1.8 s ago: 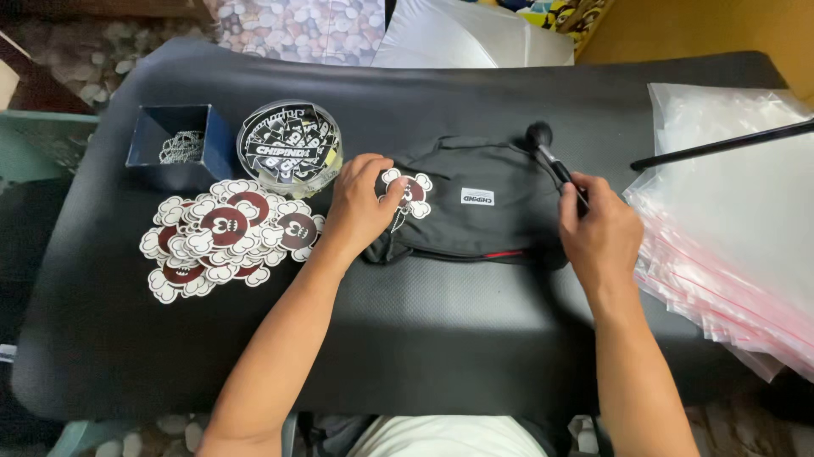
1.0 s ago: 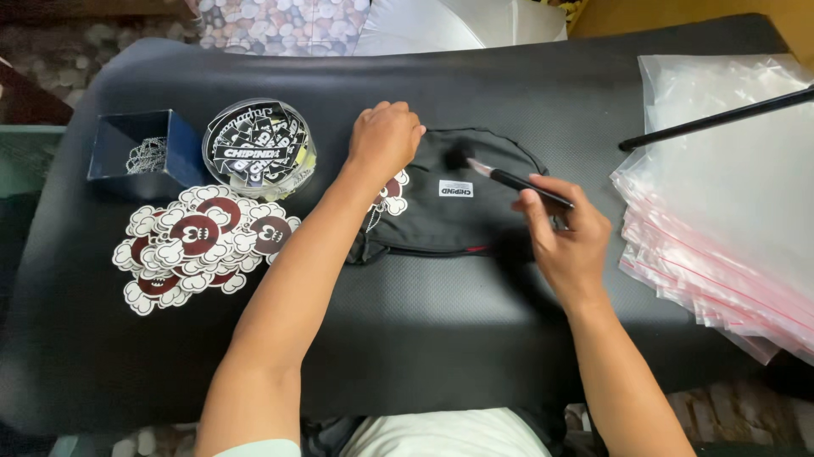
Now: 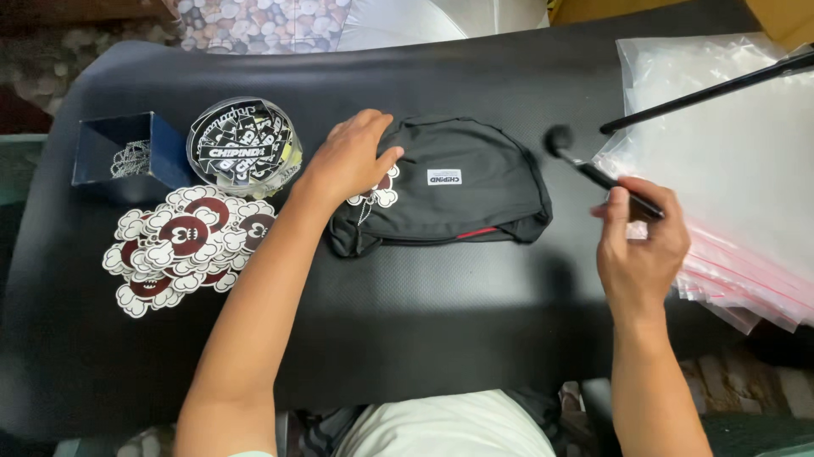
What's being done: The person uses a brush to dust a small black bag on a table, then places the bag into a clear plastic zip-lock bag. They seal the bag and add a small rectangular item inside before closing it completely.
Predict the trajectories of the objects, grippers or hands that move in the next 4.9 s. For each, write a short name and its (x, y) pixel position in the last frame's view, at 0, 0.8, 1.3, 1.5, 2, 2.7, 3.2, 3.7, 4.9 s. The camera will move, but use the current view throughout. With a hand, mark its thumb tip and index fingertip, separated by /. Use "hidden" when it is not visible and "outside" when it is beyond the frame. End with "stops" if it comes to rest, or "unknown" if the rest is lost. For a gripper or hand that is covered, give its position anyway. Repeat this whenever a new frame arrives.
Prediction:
black makeup brush: (603, 179) (438, 170) (535, 196) (591, 198) (505, 177) (497, 176) (561, 164) (558, 163) (554, 169)
small black fabric bag with skull tag: (443, 184) (438, 184) (438, 182) (439, 181) (436, 180) (429, 181) (432, 184) (429, 186) (430, 230)
left hand: (398, 150)/(389, 120) (382, 247)/(355, 208) (378, 244)/(357, 210) (378, 244)/(355, 209) (380, 246)/(355, 206) (377, 246)/(356, 214) (373, 247)/(352, 222) (375, 249)/(349, 211) (393, 237)/(364, 189)
right hand: (623, 190)/(622, 185) (467, 174)/(462, 164) (567, 203)/(564, 200) (623, 203)/(621, 205) (522, 188)/(522, 178) (531, 182)/(529, 175) (579, 189)/(576, 173) (567, 208)/(562, 194) (524, 250)/(533, 225)

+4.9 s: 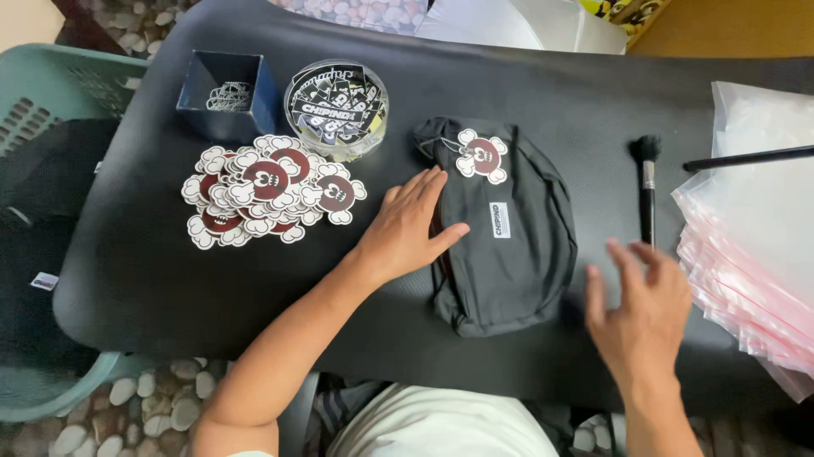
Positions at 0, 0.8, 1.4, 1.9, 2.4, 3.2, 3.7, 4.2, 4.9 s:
black makeup brush: (647, 194) (633, 173) (613, 150) (648, 190) (619, 205) (662, 172) (633, 181) (634, 182) (571, 230)
small black fabric bag with skull tag: (501, 228) (508, 216) (508, 216) (509, 214) (509, 214) (503, 215) (504, 217) (508, 211) (518, 200)
left hand: (463, 228)/(443, 176) (462, 197)/(461, 170) (464, 198)/(462, 169) (463, 196)/(462, 169) (463, 194)/(462, 169) (493, 139)/(462, 94) (499, 140)/(471, 105) unknown
right hand: (595, 268)/(612, 245) (661, 204)/(655, 191) (651, 173)/(657, 169) (706, 193)/(709, 200) (671, 206)/(676, 214) (682, 203)/(690, 204) (633, 210)/(639, 197) (638, 208)/(642, 195) (614, 226)/(599, 219)

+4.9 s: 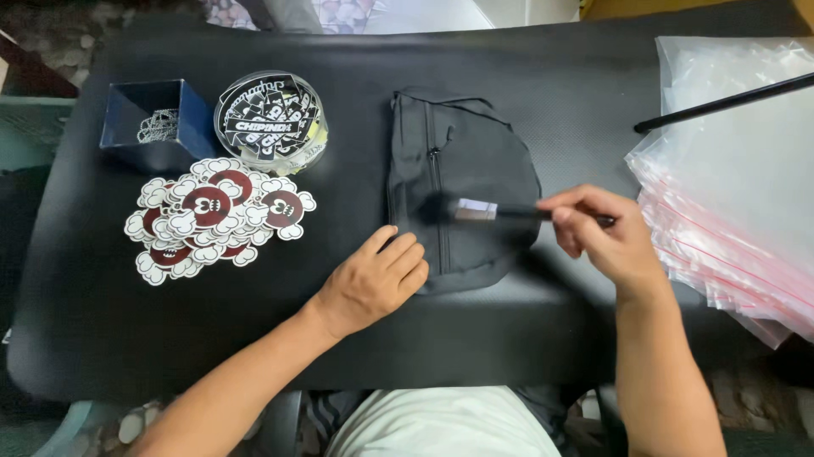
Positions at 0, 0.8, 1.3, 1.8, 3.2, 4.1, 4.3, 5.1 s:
black makeup brush: (519, 212) (510, 155) (533, 113) (511, 232) (597, 179) stops
small black fabric bag with skull tag: (460, 190) (456, 194) (451, 187) (443, 195) (453, 193) (483, 194) (470, 205) (472, 205)
left hand: (421, 265)/(424, 260) (407, 257)/(421, 258) (406, 258)/(420, 261) (406, 259)/(416, 261) (405, 259)/(421, 260) (448, 111)/(429, 48) (438, 155)/(425, 112) (447, 205)/(427, 152)
right hand: (562, 202)/(547, 197) (550, 162)/(538, 160) (532, 148)/(525, 135) (566, 218)/(547, 212) (543, 256)/(522, 188) (534, 154)/(562, 125) (509, 186)/(534, 148) (504, 190)/(519, 167)

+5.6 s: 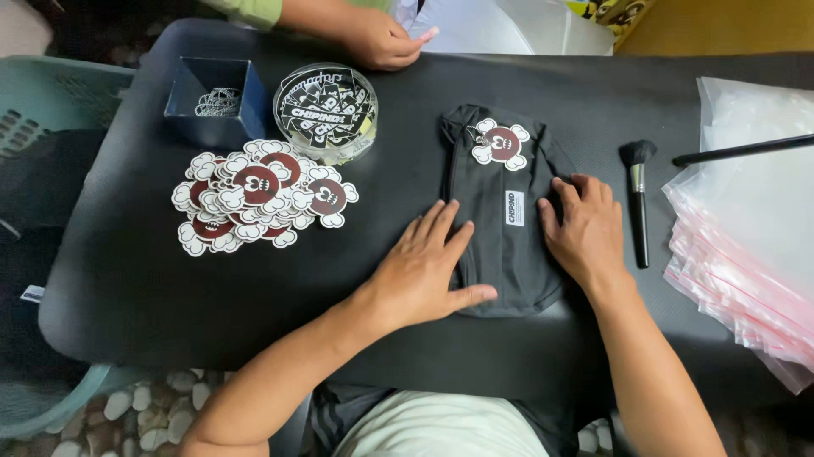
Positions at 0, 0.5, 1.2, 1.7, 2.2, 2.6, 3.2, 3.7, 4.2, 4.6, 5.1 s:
small black fabric bag with skull tag: (511, 212) (507, 211) (509, 226) (500, 220) (497, 226) (487, 220) (482, 209) (502, 212) (502, 212) (502, 212) (482, 216)
clear plastic zip-lock bag: hidden hidden hidden hidden hidden hidden outside outside (571, 192) (490, 139) (477, 129)
left hand: (490, 294)/(468, 227) (482, 319)/(477, 259) (464, 320)/(469, 262) (463, 317)/(462, 263) (458, 324)/(460, 269) (453, 326)/(461, 270) (446, 315)/(462, 256) (486, 229)/(496, 221) (442, 143)/(487, 176) (415, 164)/(418, 168) (402, 163)/(382, 132)
right hand: (542, 203)/(557, 184) (508, 196)/(524, 150) (404, 143)/(403, 131) (357, 107)/(353, 99) (459, 133)/(463, 120) (781, 250)/(799, 232) outside outside (517, 282)/(510, 272) (556, 198)/(570, 166) (552, 220)/(578, 206)

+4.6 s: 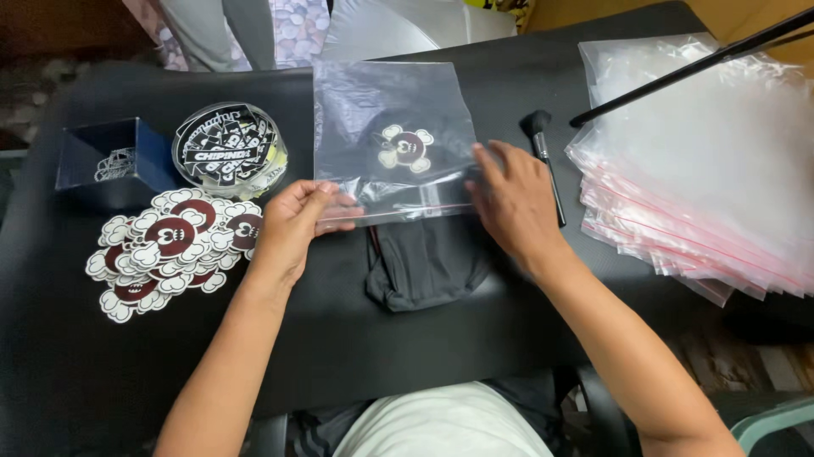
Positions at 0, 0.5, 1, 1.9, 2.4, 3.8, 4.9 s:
small black fabric bag with skull tag: (425, 213) (419, 216) (438, 219) (457, 244) (489, 285) (444, 265) (417, 200)
clear plastic zip-lock bag: (394, 145) (385, 137) (394, 139) (383, 109) (380, 118) (385, 123) (379, 120)
left hand: (329, 184)/(336, 186) (321, 185)/(296, 160) (374, 234)/(379, 205) (378, 148)/(364, 151) (379, 151)/(370, 149) (399, 185)/(394, 182) (402, 189)/(398, 185)
right hand: (471, 185)/(474, 154) (480, 206)/(501, 188) (487, 205)/(494, 193) (506, 245)/(514, 209) (538, 281)/(546, 245) (493, 257)/(493, 227) (468, 198)/(473, 184)

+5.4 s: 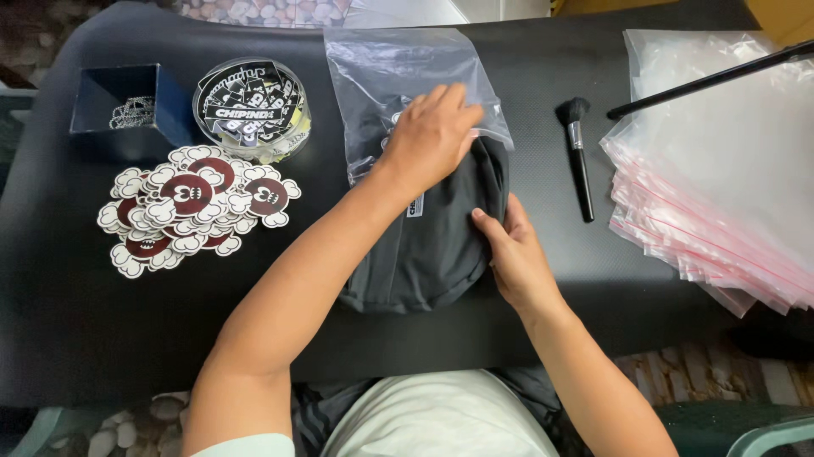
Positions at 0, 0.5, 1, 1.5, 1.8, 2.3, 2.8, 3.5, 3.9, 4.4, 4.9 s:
small black fabric bag with skull tag: (422, 207) (426, 183) (431, 157) (424, 161) (431, 193) (433, 161) (431, 127) (425, 128) (433, 142) stops
clear plastic zip-lock bag: (415, 94) (422, 98) (425, 90) (422, 101) (425, 118) (424, 116) (423, 108) (424, 128) (434, 147) stops
left hand: (467, 137)/(473, 120) (476, 152)/(484, 141) (420, 165)/(430, 160) (362, 178)/(362, 172) (370, 205)/(372, 205) (367, 206)/(366, 210) (372, 202)/(372, 203) (395, 228)/(400, 205) (400, 232)/(403, 233) (386, 238)/(396, 233) (381, 240)/(388, 240)
right hand: (473, 208)/(477, 191) (490, 190)/(489, 181) (489, 193)/(499, 181) (459, 253)/(468, 207) (464, 291)/(467, 259) (474, 242)/(465, 223) (470, 197)/(474, 165) (463, 220)/(453, 195) (472, 228)/(470, 220) (518, 225)/(509, 213) (451, 246)/(448, 225)

